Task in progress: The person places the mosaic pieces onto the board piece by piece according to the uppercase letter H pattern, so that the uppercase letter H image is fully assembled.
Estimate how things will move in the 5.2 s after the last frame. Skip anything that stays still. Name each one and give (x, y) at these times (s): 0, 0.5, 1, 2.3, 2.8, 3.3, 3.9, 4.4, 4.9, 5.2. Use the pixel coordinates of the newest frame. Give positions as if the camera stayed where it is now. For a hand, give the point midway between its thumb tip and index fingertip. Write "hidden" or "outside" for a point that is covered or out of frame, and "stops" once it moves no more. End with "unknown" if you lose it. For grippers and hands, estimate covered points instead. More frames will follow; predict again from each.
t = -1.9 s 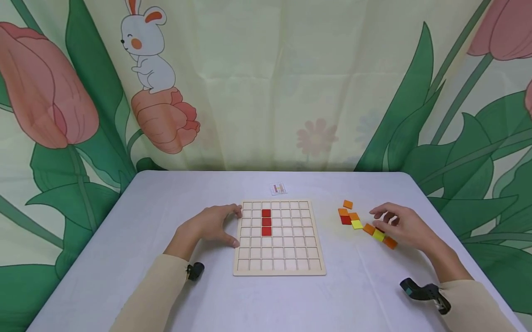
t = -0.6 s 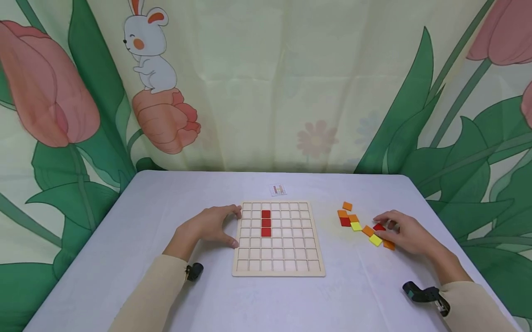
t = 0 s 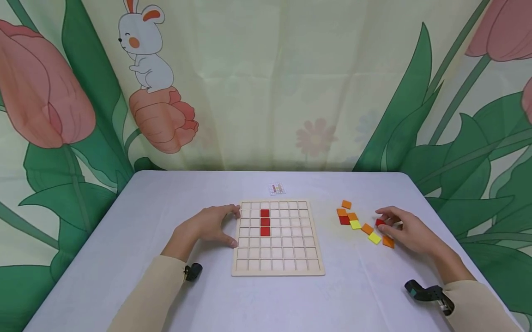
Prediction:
red square mosaic tile: (380, 222) (372, 211) (354, 207) (311, 209) (299, 212) (287, 216) (274, 225) (268, 233) (265, 239) (265, 241)
right hand: (381, 221) (373, 212) (355, 208) (312, 210) (299, 212) (287, 216) (274, 225) (267, 233) (264, 238) (264, 240)

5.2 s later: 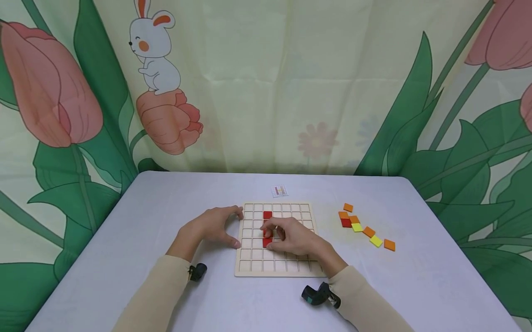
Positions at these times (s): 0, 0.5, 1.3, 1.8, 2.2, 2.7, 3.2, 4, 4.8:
right hand: (266, 241) (269, 241) (292, 232) (315, 228) (329, 228) (342, 228) (351, 225) stops

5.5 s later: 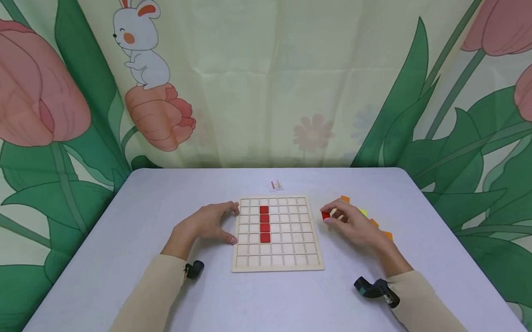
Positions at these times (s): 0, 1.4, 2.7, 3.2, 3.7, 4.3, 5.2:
red square mosaic tile: (326, 215) (286, 219) (265, 240) (265, 245) stops
right hand: (326, 218) (286, 223) (265, 244) (262, 250) (264, 251) (274, 247) (319, 240)

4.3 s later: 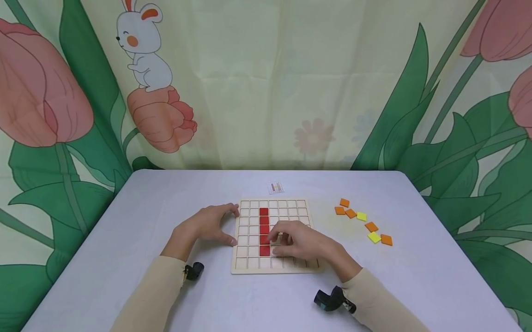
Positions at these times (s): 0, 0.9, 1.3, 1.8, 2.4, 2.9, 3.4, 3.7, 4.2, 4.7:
yellow square mosaic tile: (374, 237) (374, 237) (374, 237) (374, 237) (374, 237) (374, 235) (373, 234) (374, 231) (367, 226) (346, 221)
right hand: (273, 249) (318, 242) (339, 246) (357, 245) (371, 241) (374, 234) (371, 234) (374, 233) (368, 229) (347, 222)

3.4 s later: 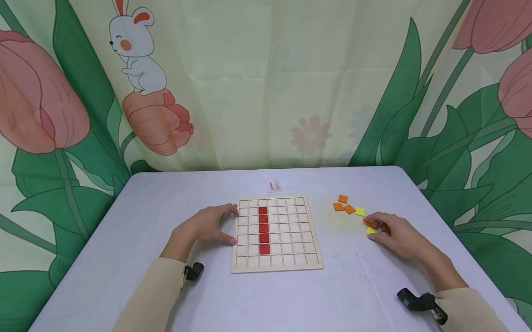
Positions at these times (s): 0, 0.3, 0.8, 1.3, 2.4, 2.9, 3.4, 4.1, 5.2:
yellow square mosaic tile: (372, 231) (372, 228) (365, 223) (344, 218) (301, 208) (288, 216) (278, 220) (274, 227) (274, 228)
right hand: (370, 231) (373, 229) (366, 225) (345, 219) (302, 209) (288, 217) (277, 223) (272, 228) (287, 222)

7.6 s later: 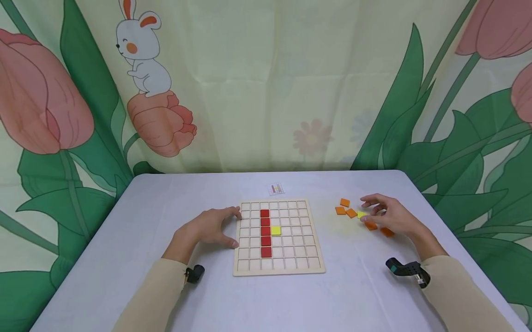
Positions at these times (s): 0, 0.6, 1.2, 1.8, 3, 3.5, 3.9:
yellow square mosaic tile: (362, 215) (362, 214) (361, 208) (355, 204) (310, 210) (293, 220) (286, 226)
right hand: (365, 210) (363, 213) (364, 210) (359, 205) (312, 213) (292, 222) (286, 229)

